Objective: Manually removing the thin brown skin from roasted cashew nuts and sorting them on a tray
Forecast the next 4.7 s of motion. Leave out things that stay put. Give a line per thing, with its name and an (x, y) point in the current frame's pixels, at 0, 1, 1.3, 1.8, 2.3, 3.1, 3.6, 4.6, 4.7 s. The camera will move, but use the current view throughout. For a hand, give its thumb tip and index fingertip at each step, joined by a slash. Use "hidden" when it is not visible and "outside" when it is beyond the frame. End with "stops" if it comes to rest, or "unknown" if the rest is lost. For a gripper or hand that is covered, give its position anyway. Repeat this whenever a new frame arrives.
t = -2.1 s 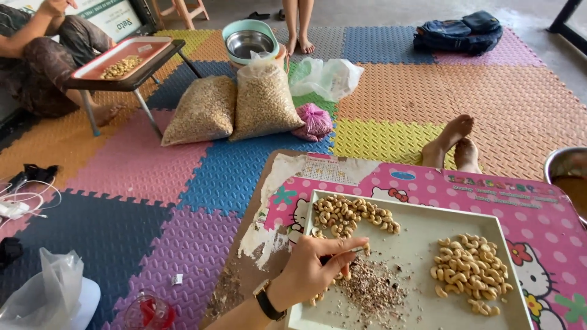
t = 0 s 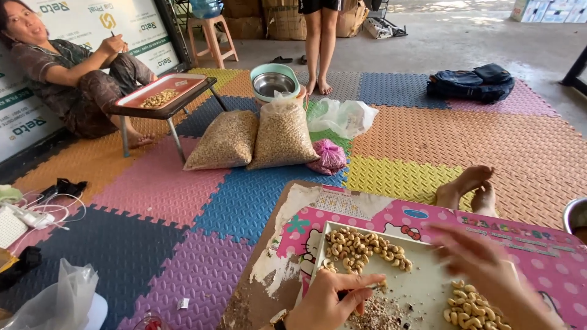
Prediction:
small black-handled knife: (349, 292) (358, 300) stops
cashew nut: (382, 285) (391, 297) stops
left hand: (368, 291)/(381, 273) (377, 301)/(396, 283) (380, 301)/(391, 280) (380, 304)/(396, 280) (384, 305)/(396, 281) (371, 299)/(395, 279) (379, 303)/(398, 280) stops
right hand: (453, 209)/(452, 191) (397, 299)/(384, 286) (397, 305)/(388, 289) (398, 303)/(393, 290) (398, 301)/(393, 288) (396, 302)/(394, 290) stops

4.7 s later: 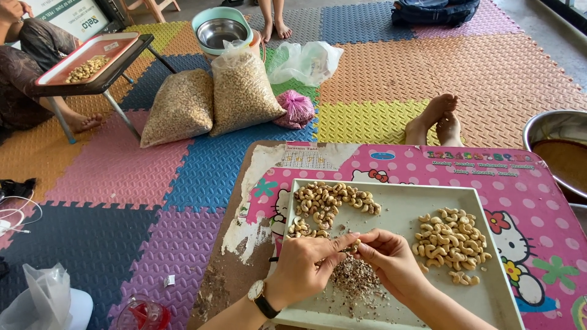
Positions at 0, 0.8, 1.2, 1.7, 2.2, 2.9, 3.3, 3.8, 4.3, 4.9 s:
left hand: (340, 255)/(356, 231) (344, 257)/(358, 233) (341, 257)/(357, 234) (342, 254)/(357, 232) (339, 252)/(356, 232) (338, 254)/(357, 236) (332, 249)/(354, 235) (338, 250)/(355, 234) (333, 251)/(357, 236) (334, 243)/(340, 227)

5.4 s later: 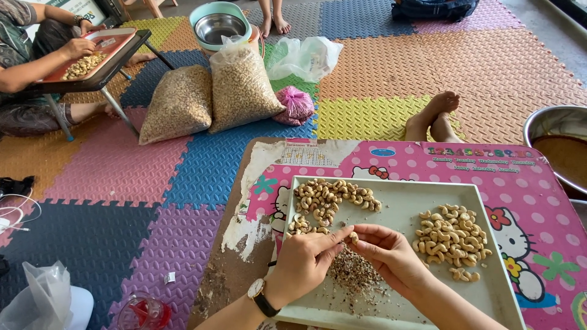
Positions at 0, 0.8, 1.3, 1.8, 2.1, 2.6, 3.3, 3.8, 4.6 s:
right hand: (359, 247)/(353, 227) (358, 250)/(351, 234) (359, 250)/(351, 236) (359, 251)/(355, 240) (358, 250)/(353, 240) stops

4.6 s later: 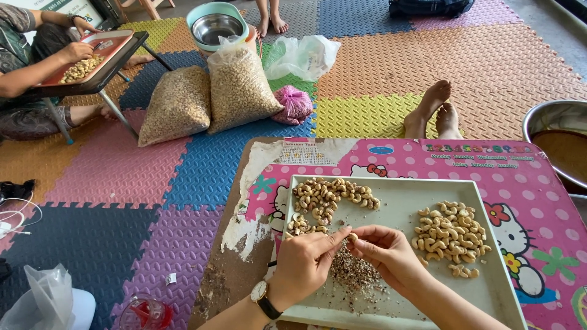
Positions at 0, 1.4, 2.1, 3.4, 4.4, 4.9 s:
right hand: (358, 245)/(352, 234) (353, 252)/(357, 245) (353, 251)/(358, 246) (351, 256)/(360, 252) (352, 257)/(361, 254) (351, 252)/(354, 241)

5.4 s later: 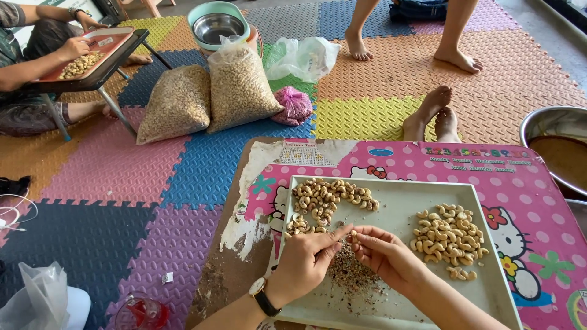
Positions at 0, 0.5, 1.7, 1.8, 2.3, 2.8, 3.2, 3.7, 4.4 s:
right hand: (360, 239)/(351, 231) (360, 241)/(352, 235) (360, 241)/(350, 240) (359, 238)/(349, 242) (361, 239)/(353, 235) (361, 245)/(354, 224) (359, 248)/(356, 230) stops

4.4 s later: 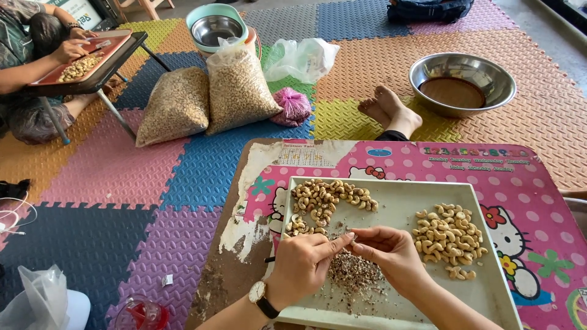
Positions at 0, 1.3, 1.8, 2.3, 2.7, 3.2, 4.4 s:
small black-handled knife: (315, 250) (305, 230) (317, 247) (315, 248) (313, 245) stops
cashew nut: hidden (375, 210) (355, 239) (352, 241) stops
left hand: (333, 249)/(351, 232) (331, 227)/(341, 218) (340, 245)/(353, 226) (336, 248)/(349, 227) (326, 250)/(350, 230) (327, 247)/(350, 231) (330, 242)/(348, 230)
right hand: (356, 250)/(354, 233) (377, 223)/(377, 206) (357, 251)/(354, 233) (355, 253)/(351, 234) (354, 252)/(350, 236) stops

